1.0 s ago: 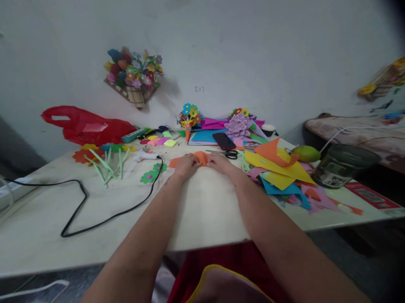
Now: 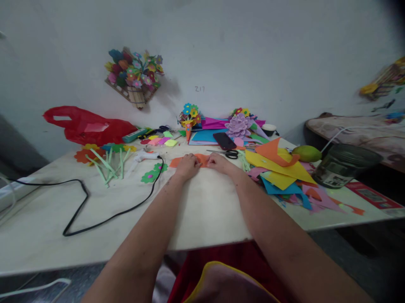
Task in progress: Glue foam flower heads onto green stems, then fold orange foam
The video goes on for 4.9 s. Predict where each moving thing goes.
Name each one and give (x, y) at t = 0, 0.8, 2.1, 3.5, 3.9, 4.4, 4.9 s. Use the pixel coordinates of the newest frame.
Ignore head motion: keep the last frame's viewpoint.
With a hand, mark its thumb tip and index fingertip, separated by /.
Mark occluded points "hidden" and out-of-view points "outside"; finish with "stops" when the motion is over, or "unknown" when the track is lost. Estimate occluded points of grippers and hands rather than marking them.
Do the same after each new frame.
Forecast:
right hand: (207, 165)/(210, 168) (211, 165)/(213, 166) (205, 164)/(210, 166) (211, 164)/(218, 164) (211, 164)/(217, 163) (218, 157)/(216, 155) (204, 162)/(202, 161)

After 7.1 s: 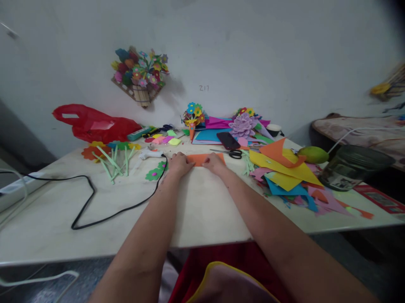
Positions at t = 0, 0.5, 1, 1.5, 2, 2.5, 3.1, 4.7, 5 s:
left hand: (195, 163)/(188, 165) (191, 163)/(184, 166) (187, 162)/(180, 165) (184, 162)/(177, 165) (182, 163)/(174, 165) (186, 161)/(181, 154) (177, 162)/(169, 157) (198, 164)/(202, 156) (189, 150)/(192, 147)

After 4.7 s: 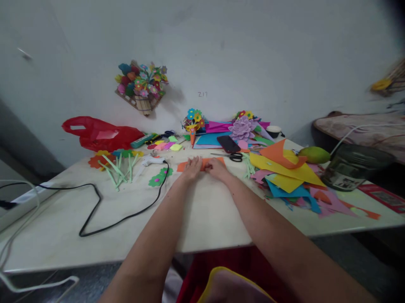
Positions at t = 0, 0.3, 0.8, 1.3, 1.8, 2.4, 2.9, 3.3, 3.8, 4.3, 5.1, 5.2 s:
orange rectangular foam sheet: (201, 164) (201, 165) (199, 166) (201, 162) (196, 156) (194, 153) (194, 153) (191, 153) (206, 170) (206, 178) (205, 164) (206, 165)
left hand: (199, 169)/(203, 161) (190, 155)/(193, 152) (188, 153)/(192, 157) (196, 156)/(199, 163) (196, 157)/(196, 160) (189, 154)/(191, 157) (192, 155)/(191, 159) (184, 152)/(187, 156) (196, 160)/(198, 163) (205, 166)/(201, 172) (199, 164)/(196, 168) (199, 164)/(196, 168)
right hand: (207, 169)/(205, 169) (204, 170)/(204, 169) (203, 170)/(204, 170) (207, 162)/(208, 163) (205, 160)/(204, 160) (203, 158)/(204, 159) (200, 162)/(199, 162) (198, 162)/(199, 161) (216, 149)/(207, 161) (206, 158)/(207, 159) (212, 155)/(212, 153) (210, 158)/(211, 155)

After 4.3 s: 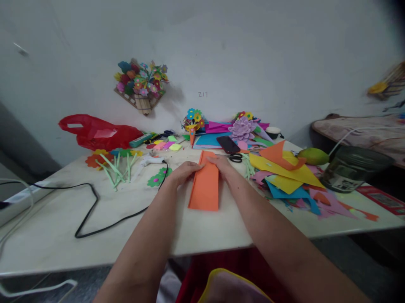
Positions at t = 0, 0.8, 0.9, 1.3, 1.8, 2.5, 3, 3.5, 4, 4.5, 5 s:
orange rectangular foam sheet: (206, 178) (205, 165) (205, 165) (204, 166) (205, 167) (202, 174) (200, 174) (200, 173) (196, 179) stops
left hand: (205, 166)/(200, 172) (198, 164)/(195, 168) (198, 164)/(195, 169) (200, 166)/(193, 171) (199, 166)/(191, 171) (196, 169)/(192, 174) (192, 166)/(189, 169) (195, 168)/(188, 169) (196, 172)/(189, 172) stops
right hand: (206, 158)/(206, 159) (211, 155)/(212, 154) (210, 158)/(211, 155) (211, 158)/(211, 154) (214, 157)/(220, 146) (208, 162)/(204, 159) (204, 165)/(201, 160) (200, 169)/(202, 166) (202, 164)/(201, 163) (202, 168)/(200, 170) (203, 170)/(201, 171)

